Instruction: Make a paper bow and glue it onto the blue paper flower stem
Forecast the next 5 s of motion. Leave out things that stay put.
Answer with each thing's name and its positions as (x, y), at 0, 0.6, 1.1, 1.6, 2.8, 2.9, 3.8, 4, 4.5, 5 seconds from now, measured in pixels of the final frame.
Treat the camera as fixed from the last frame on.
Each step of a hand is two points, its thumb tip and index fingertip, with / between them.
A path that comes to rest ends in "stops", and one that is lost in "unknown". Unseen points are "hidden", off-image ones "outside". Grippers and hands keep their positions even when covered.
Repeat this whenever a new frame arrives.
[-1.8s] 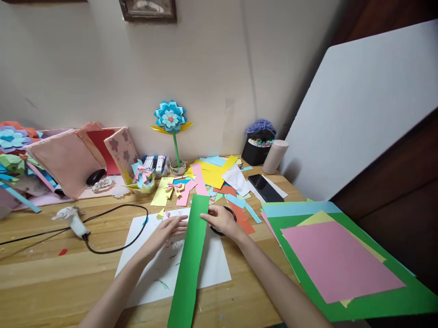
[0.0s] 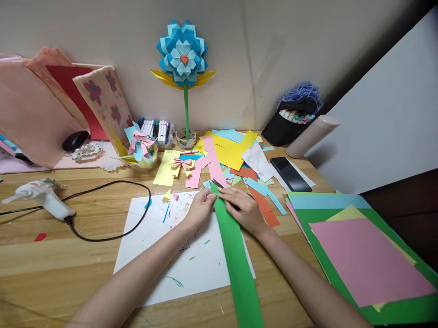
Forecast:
long green paper strip: (237, 255) (221, 258) (211, 264) (195, 264) (201, 267) (201, 268) (193, 272) (194, 273) (197, 272) (199, 270)
left hand: (222, 194)/(219, 200) (221, 198)/(221, 205) (222, 200)/(219, 208) (225, 203)/(223, 211) (229, 204)/(237, 214) (228, 203)/(238, 214) (230, 202)/(237, 215) (229, 202)/(233, 214) (226, 202)/(220, 217) (222, 198)/(216, 212)
right hand: (227, 201)/(217, 195) (226, 199)/(225, 197) (223, 193)/(224, 196) (227, 193)/(228, 198) (230, 195)/(222, 195) (230, 195)/(224, 197) (227, 195)/(227, 202) (227, 193)/(228, 201) (225, 197)/(230, 205) (226, 200)/(231, 211)

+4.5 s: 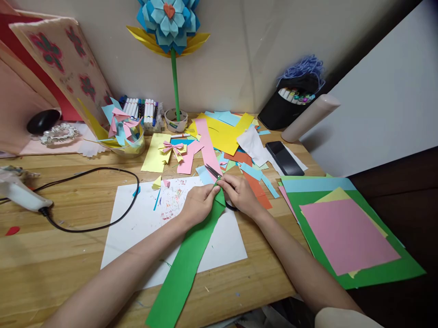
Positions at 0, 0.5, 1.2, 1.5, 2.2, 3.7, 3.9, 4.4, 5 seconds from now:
long green paper strip: (188, 257) (191, 255) (217, 254) (236, 254) (217, 144) (266, 153) (265, 150) (254, 160) (251, 163)
black scissors: (227, 187) (227, 187) (227, 187) (227, 187) hidden (236, 200) stops
left hand: (219, 187)/(212, 202) (214, 184)/(208, 198) (215, 182)/(210, 189) (203, 193)/(195, 201) (157, 181)/(160, 182) (222, 163)/(219, 169) (222, 163)/(218, 167) (226, 166)/(220, 173) (224, 168)/(218, 172)

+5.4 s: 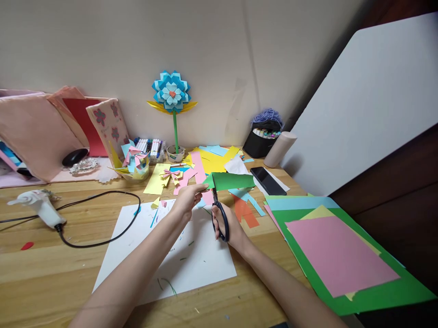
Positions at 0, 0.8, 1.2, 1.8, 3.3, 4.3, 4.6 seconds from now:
small green paper square: (209, 182) (206, 199) (207, 221) (206, 222) (196, 208) (197, 215) (198, 221)
black scissors: (218, 211) (222, 200) (221, 208) (221, 210) (227, 196) (233, 199) (233, 199)
left hand: (210, 186)/(206, 189) (206, 198)/(202, 206) (203, 216)/(204, 225) (200, 218)/(198, 231) (191, 214)/(195, 219) (198, 221)/(194, 231) (196, 217)/(195, 228)
right hand: (212, 206)/(212, 217) (218, 196)/(212, 205) (207, 210)/(212, 212) (207, 213)/(212, 213) (224, 201)/(227, 203) (202, 214)/(201, 215) (207, 214)/(201, 211)

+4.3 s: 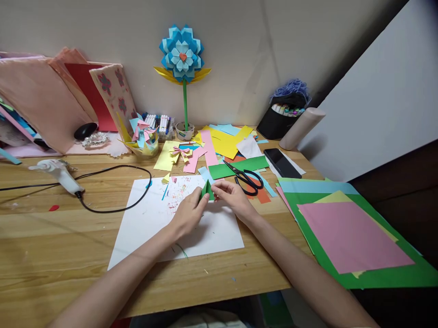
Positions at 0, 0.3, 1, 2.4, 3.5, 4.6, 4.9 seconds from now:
left hand: (208, 195)/(203, 205) (206, 192)/(205, 203) (207, 194)/(213, 198) (207, 196)/(208, 201) (208, 195)/(206, 200) (206, 194)/(204, 195) (207, 196)/(204, 190)
right hand: (212, 189)/(211, 191) (217, 190)/(212, 187) (214, 191)/(217, 196) (208, 199)/(211, 196) (274, 161)/(284, 154) (208, 195)/(210, 196) (209, 195)/(212, 199)

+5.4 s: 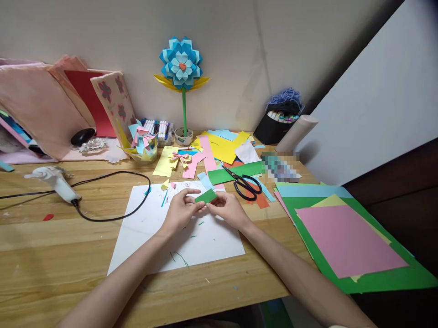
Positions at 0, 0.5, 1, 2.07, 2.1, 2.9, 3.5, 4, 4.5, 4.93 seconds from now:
small green paper square: (206, 197) (200, 195) (204, 202) (202, 204) (202, 204) (207, 202) (204, 203) (207, 204) (209, 205) (210, 206)
left hand: (207, 202)/(201, 193) (201, 201)/(197, 193) (204, 197)/(207, 203) (204, 199)/(204, 204) (205, 199)/(205, 203) (208, 197)/(213, 206) (210, 203)/(209, 207) (207, 205)/(210, 209) stops
right hand: (206, 206)/(206, 205) (225, 184)/(223, 185) (214, 199)/(213, 197) (215, 208)/(210, 209) (215, 208)/(210, 210) (211, 200)/(219, 205) (211, 201)/(215, 202) (209, 202)/(213, 203) (209, 202)/(215, 200) (209, 202)/(212, 199)

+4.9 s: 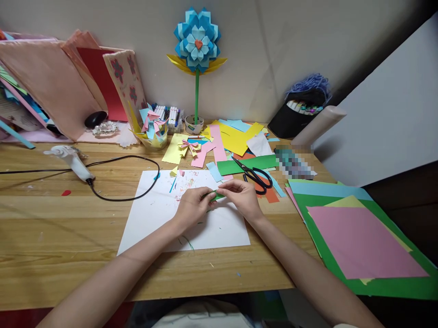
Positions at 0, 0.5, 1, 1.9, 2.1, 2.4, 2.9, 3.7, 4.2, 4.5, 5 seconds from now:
small green paper square: (218, 195) (213, 196) (215, 191) (213, 189) (209, 197) (211, 194) (217, 197) (209, 192) (213, 192) (214, 185) (212, 190)
left hand: (215, 194)/(219, 201) (215, 193)/(215, 195) (214, 190)/(213, 192) (216, 192)/(208, 194) (216, 192)/(211, 195) (215, 186)/(209, 193) (217, 192)/(215, 196) (212, 186)/(210, 193) (215, 184)/(217, 196) (218, 189)/(220, 192) (215, 190)/(211, 177)
right hand: (218, 191)/(220, 188) (216, 193)/(218, 187) (214, 194)/(217, 195) (217, 190)/(219, 193) (214, 196)/(216, 198) (216, 192)/(218, 195) (219, 194)/(219, 194) (220, 202)/(214, 191) (224, 193)/(217, 192) (226, 190)/(222, 187) (225, 190)/(219, 186)

